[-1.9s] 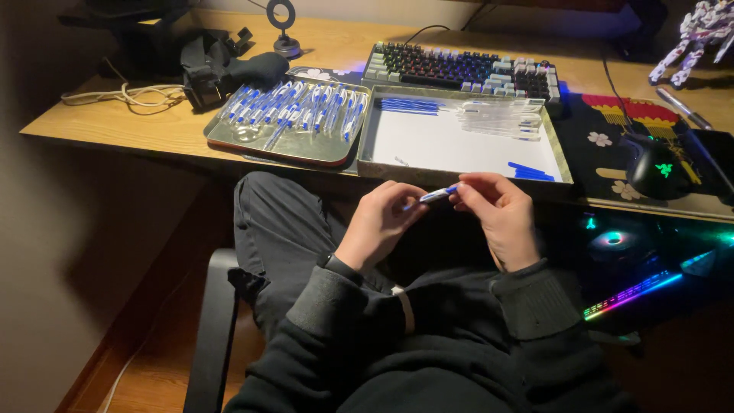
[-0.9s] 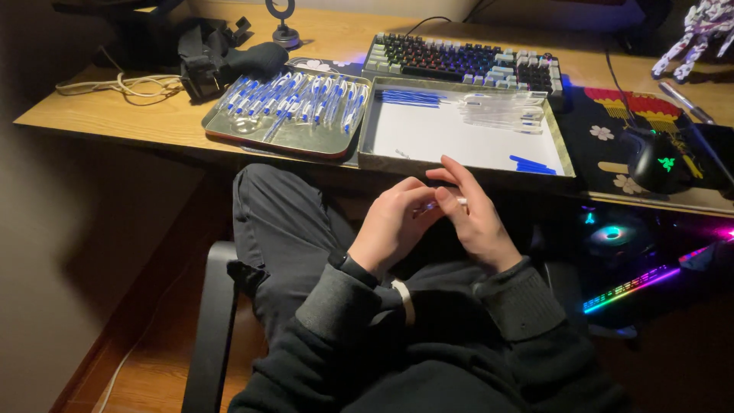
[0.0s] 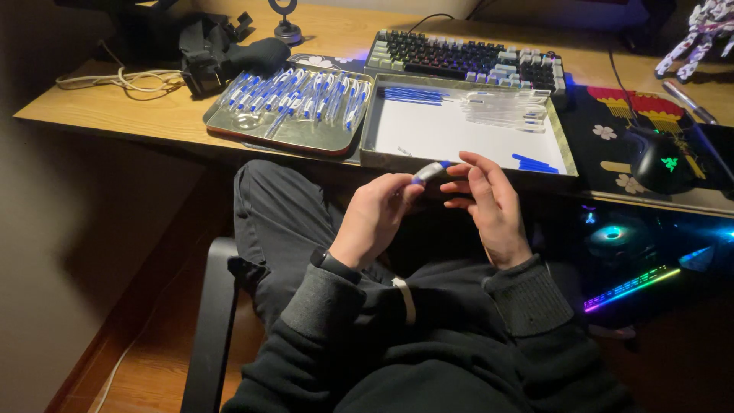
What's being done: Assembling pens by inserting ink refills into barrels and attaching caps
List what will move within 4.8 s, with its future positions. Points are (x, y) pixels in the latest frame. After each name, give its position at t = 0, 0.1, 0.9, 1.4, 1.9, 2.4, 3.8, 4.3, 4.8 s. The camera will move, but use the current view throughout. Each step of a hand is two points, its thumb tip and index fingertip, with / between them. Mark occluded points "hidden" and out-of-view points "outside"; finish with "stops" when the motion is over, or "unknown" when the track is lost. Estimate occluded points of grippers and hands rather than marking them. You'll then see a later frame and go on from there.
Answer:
assembled blue and white pen: (422, 177) (429, 189) (443, 190) (445, 195) (443, 199) (430, 175) hidden hidden hidden
left hand: (421, 188)/(418, 182) (425, 199)/(425, 191) (443, 201)/(445, 184) (440, 200)/(438, 197) (442, 208)/(443, 197) (425, 186)/(424, 183) (326, 102)/(326, 101) (351, 118)/(351, 107) (357, 149)/(360, 130)
right hand: (476, 169)/(462, 155) (472, 171)/(453, 163) (487, 168)/(462, 157) (482, 166)/(448, 181) (473, 176)/(452, 191) (490, 164)/(456, 181) (480, 172)/(458, 180) (477, 174)/(456, 181) (487, 178)/(482, 158)

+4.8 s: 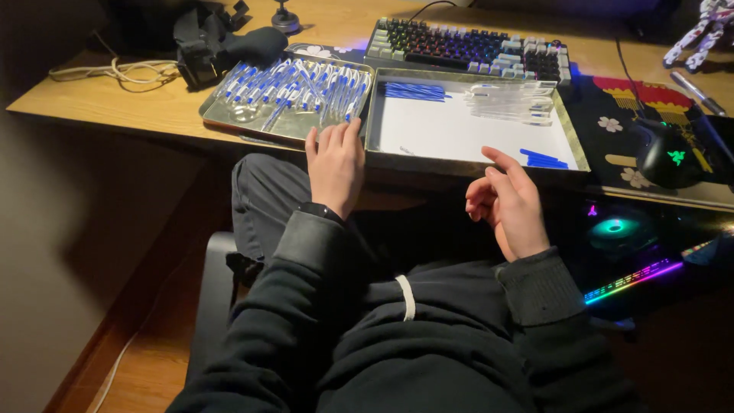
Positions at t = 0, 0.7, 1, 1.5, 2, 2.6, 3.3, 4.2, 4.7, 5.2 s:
clear pen barrel with white clip: hidden hidden hidden (497, 119) (495, 120) (406, 138) (407, 162) (411, 172) (414, 179) (420, 187)
small metal spring: (407, 150) (407, 150) (407, 150) (407, 150) (407, 150) (407, 150) (407, 150) (414, 140) (417, 134) (471, 104)
left hand: (356, 141)/(359, 121) (357, 156)/(361, 143) (357, 154)/(362, 142) (357, 155)/(362, 142) (359, 155)/(362, 142) (374, 158)/(366, 127) (396, 183)/(401, 166) (404, 192)/(408, 172) (405, 195)/(411, 178) (413, 202)/(419, 184)
right hand: (489, 170)/(484, 150) (526, 102)/(519, 97) (512, 117)/(522, 99) (520, 127)/(521, 112) (518, 128)/(509, 111) (442, 144)/(431, 118) (415, 148)/(410, 129) (402, 154)/(405, 145) (412, 133)/(414, 125) (472, 112)/(473, 98)

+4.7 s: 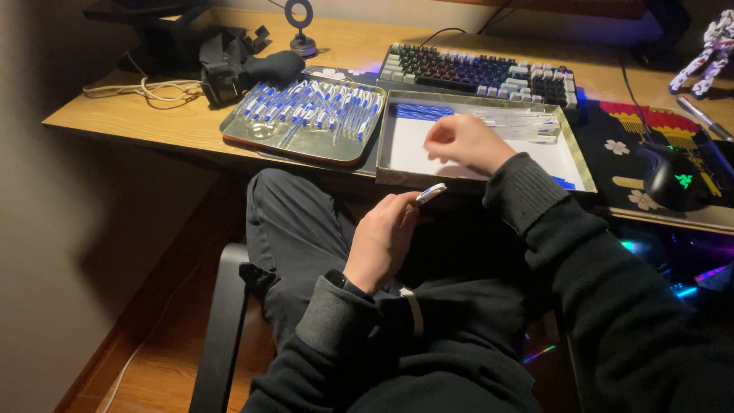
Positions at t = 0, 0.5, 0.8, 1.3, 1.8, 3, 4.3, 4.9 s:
small metal spring: (429, 155) (479, 128) (483, 160) (451, 189) (452, 187) hidden hidden hidden
left hand: (415, 213)/(422, 197) (423, 219)/(430, 202) (429, 216)/(431, 202) (428, 208)/(427, 199) (428, 211)/(429, 201) (428, 211)/(431, 201) (430, 212)/(433, 202) (430, 214)/(432, 207)
right hand: (423, 153)/(425, 146) (482, 134)/(483, 122) (487, 159)/(486, 152) (455, 191)/(452, 185) (455, 186)/(453, 179) (451, 191)/(442, 188) (512, 170)/(509, 162) (516, 172)/(514, 168)

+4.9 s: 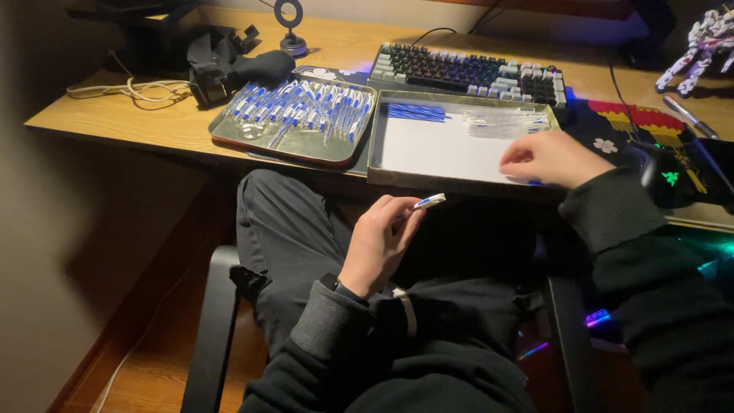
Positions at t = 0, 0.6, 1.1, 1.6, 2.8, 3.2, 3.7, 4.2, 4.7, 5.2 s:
clear pen barrel with white clip: (423, 204) (421, 204) (418, 203) (417, 203) (416, 206) (424, 209) (420, 202) (425, 206) (421, 217) (416, 217)
thin blue ink refill: hidden hidden hidden hidden (410, 136) (439, 78) (488, 157) (515, 165) (474, 197) (479, 192)
blue pen plunger cap: (532, 181) (533, 172) (534, 165) stops
left hand: (421, 215)/(423, 208) (420, 212)/(422, 203) (416, 214)/(419, 203) (414, 213)/(415, 203) (415, 216)/(414, 204) (422, 220)/(424, 212) (416, 220)/(421, 202) (419, 222)/(424, 209) (434, 223)/(423, 223) (429, 219)/(430, 210)
right hand: (506, 172)/(504, 169) (424, 170)/(421, 162) (399, 163)/(401, 161) (425, 139)/(431, 133) (438, 138)/(442, 143) (448, 109)/(449, 89) (493, 155)/(478, 147) (530, 172)/(517, 162) (523, 172)/(508, 177) (528, 169)/(516, 172)

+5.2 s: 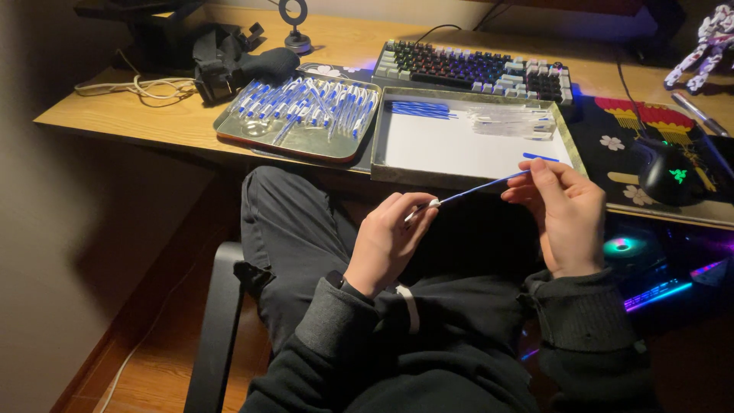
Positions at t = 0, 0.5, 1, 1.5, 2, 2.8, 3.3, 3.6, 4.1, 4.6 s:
thin blue ink refill: (484, 186) (479, 185) (477, 186) (469, 193) (456, 200) hidden hidden hidden hidden hidden
blue pen plunger cap: (540, 157) (540, 157) (540, 157) (540, 157) (540, 157) (540, 157) (538, 155) (536, 161) (530, 165) (513, 167)
left hand: (433, 213)/(434, 204) (430, 213)/(437, 196) (429, 215)/(436, 200) (433, 216)/(440, 200) (433, 216)/(440, 199) (435, 217)/(440, 205) (436, 218)/(441, 206) (433, 219)/(439, 206) (436, 220)/(440, 207) (442, 223)/(441, 217)
right hand: (534, 163)/(521, 166) (530, 163)/(515, 169) (527, 165)/(513, 169) (509, 173)/(497, 176) (481, 185)/(483, 179) (531, 174)/(525, 170) (534, 167)/(531, 160) (536, 176)/(530, 167) (533, 172)/(529, 168) (519, 148)/(524, 149)

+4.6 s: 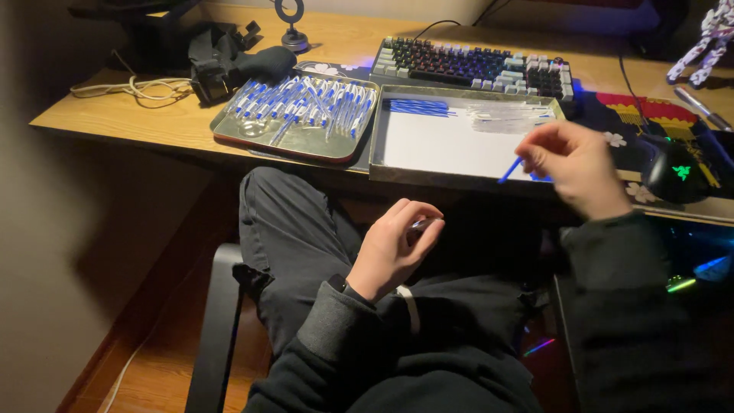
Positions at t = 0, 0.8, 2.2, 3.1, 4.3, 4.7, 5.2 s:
clear pen barrel with white clip: (419, 226) (414, 221) (410, 220) (416, 224) (434, 219) (438, 214) (437, 210)
blue pen plunger cap: (512, 169) (450, 209) (443, 209) (439, 215) (467, 205) stops
right hand: (519, 148)/(524, 148) (460, 194)/(465, 194) (453, 204)/(453, 195) (448, 217)/(445, 206) (479, 191)/(462, 193) (477, 193)/(442, 201) (475, 190)/(440, 193)

